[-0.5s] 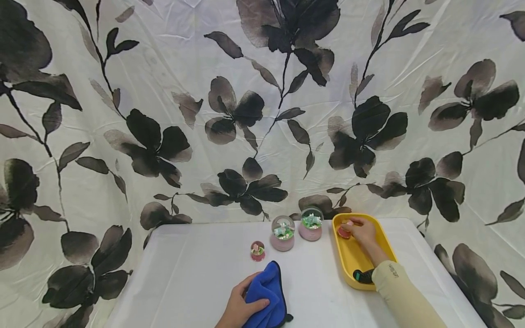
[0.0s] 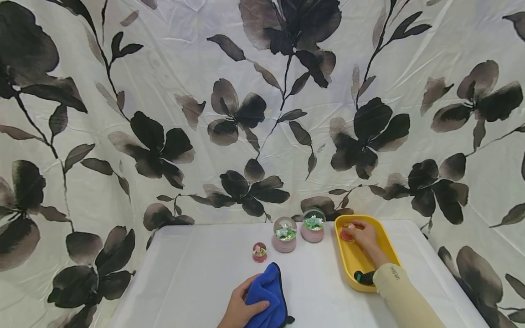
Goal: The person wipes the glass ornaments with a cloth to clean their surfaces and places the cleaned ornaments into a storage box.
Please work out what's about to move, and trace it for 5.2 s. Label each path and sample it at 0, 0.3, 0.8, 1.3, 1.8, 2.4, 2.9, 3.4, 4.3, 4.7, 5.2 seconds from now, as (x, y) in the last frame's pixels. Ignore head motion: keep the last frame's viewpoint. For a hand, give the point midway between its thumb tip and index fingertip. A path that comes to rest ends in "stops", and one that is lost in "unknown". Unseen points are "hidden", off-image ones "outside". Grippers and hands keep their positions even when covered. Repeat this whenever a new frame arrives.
blue cleaning cloth: (268, 298) (268, 297) (265, 299) (265, 299) (251, 294) (233, 294) (232, 283) (237, 276) (260, 269) (271, 271) (271, 280)
small snow globe with bright pink base: (259, 252) (259, 252) (259, 252) (259, 252) (259, 252) (259, 252) (260, 252) (265, 252) (282, 252) (284, 263) (281, 269)
left hand: (259, 283) (259, 283) (256, 284) (256, 284) (241, 280) (224, 277) (221, 267) (226, 259) (247, 253) (262, 252) (264, 257)
right hand: (338, 225) (338, 224) (342, 215) (309, 223) (275, 251) (257, 252) (252, 254) (256, 252) (277, 251) (278, 258) (276, 266)

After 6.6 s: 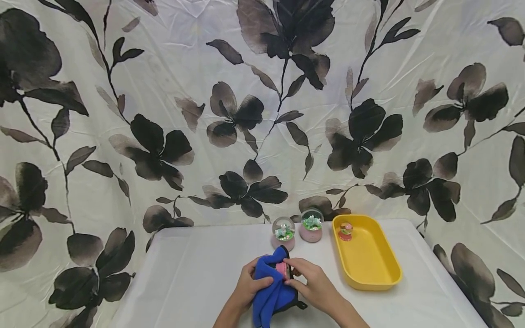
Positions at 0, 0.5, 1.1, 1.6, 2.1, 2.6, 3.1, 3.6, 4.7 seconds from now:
blue cleaning cloth: (272, 285) (272, 286) (274, 286) (268, 278) (268, 274) (269, 281) (264, 274) (267, 277) (267, 281)
small snow globe with bright pink base: (281, 270) (280, 272) (282, 273) (276, 267) (279, 269) (277, 268) (275, 267) (276, 269) (270, 270)

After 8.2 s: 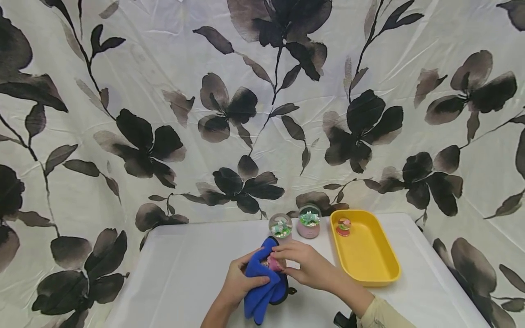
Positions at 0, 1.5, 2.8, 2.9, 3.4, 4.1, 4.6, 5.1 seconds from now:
blue cleaning cloth: (264, 281) (260, 275) (263, 286) (263, 286) (263, 291) (264, 292) stops
small snow globe with bright pink base: (272, 262) (283, 273) (276, 274) stops
left hand: (260, 259) (252, 258) (259, 264) (259, 264) (258, 271) (260, 273) stops
right hand: (268, 262) (273, 269) (266, 274) (268, 275) stops

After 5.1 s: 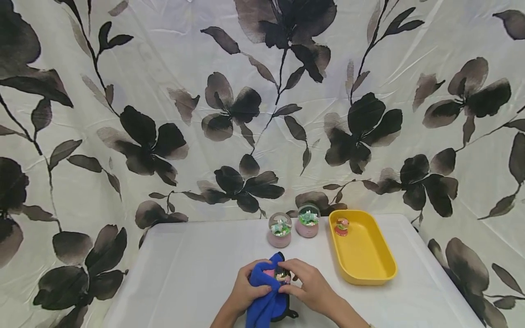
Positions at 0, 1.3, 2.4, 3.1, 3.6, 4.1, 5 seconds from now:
small snow globe with bright pink base: (278, 275) (283, 274) (282, 279) (283, 278) (288, 275) (304, 265) (345, 235)
right hand: (270, 274) (276, 276) (275, 276) (277, 275) (285, 270) (299, 256) (339, 228)

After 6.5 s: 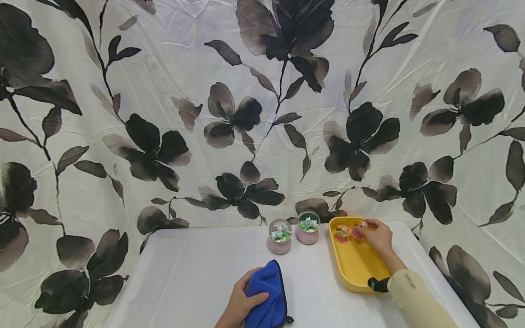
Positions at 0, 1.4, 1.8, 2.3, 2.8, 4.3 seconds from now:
blue cleaning cloth: (267, 296) (259, 293) (261, 293) (261, 293) (254, 292) (244, 296)
left hand: (259, 276) (250, 273) (252, 273) (253, 274) (244, 270) (234, 279)
right hand: (352, 223) (348, 228) (349, 224) (313, 221) (284, 245) (273, 246)

